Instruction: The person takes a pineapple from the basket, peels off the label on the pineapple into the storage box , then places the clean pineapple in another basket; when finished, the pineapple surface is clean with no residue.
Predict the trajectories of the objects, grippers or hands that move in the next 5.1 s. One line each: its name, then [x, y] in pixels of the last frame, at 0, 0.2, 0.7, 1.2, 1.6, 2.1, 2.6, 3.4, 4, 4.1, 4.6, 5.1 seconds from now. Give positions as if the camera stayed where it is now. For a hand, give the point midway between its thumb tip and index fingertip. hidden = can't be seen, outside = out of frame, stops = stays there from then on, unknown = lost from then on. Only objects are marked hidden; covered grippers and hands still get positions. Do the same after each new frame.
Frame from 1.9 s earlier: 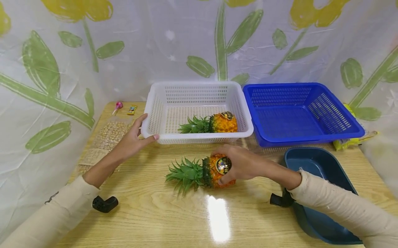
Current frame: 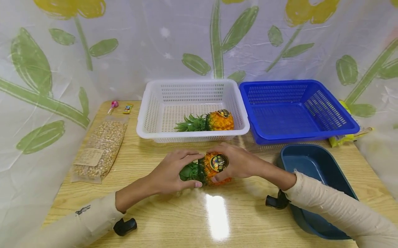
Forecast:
round black and yellow label sticker: [218, 163] [218, 162] [218, 162] [218, 162] [218, 162] [217, 162] [218, 163] [220, 161] [234, 164] [237, 164] [252, 163] [273, 161]
right hand: [204, 165] [204, 164] [206, 163] [212, 156] [213, 158] [213, 158] [215, 156] [218, 158] [231, 159] [234, 158] [248, 158] [269, 158]

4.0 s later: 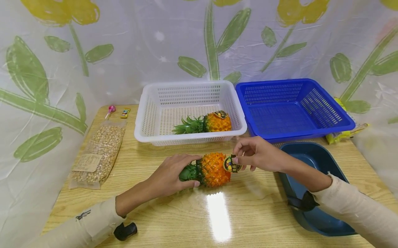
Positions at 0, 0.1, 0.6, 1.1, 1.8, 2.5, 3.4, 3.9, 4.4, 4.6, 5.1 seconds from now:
round black and yellow label sticker: [232, 164] [235, 164] [250, 162] [271, 159] [290, 161] [289, 164] stops
right hand: [229, 159] [232, 159] [246, 158] [267, 157] [287, 155] [284, 161] [284, 159] [285, 158] [288, 156] [285, 156] [272, 156]

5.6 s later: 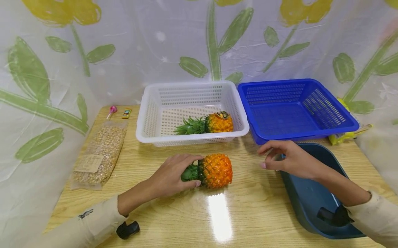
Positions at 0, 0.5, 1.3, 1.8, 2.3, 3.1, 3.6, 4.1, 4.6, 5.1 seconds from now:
toy pineapple with green crown: [206, 171] [206, 171] [206, 170] [205, 170] [205, 170] [207, 169] [216, 170] [229, 169] [243, 164] [252, 155]
left hand: [198, 168] [198, 169] [198, 168] [197, 168] [198, 168] [198, 169] [196, 166] [186, 149] [178, 136] [178, 137]
right hand: [253, 159] [235, 160] [208, 164] [202, 170] [203, 169] [206, 169] [215, 168] [230, 166] [242, 162] [252, 152]

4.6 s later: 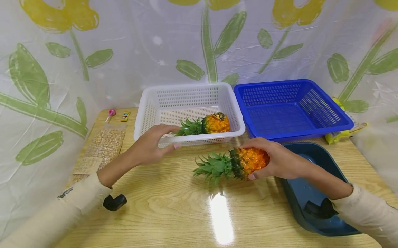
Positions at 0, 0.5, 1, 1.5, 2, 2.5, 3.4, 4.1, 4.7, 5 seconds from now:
toy pineapple with green crown: [239, 163] [248, 154] [262, 137] [278, 113] [288, 99] [290, 95] [278, 106] stops
right hand: [238, 161] [248, 151] [264, 135] [277, 112] [288, 97] [289, 94] [276, 103] [273, 104] [276, 101] [276, 101]

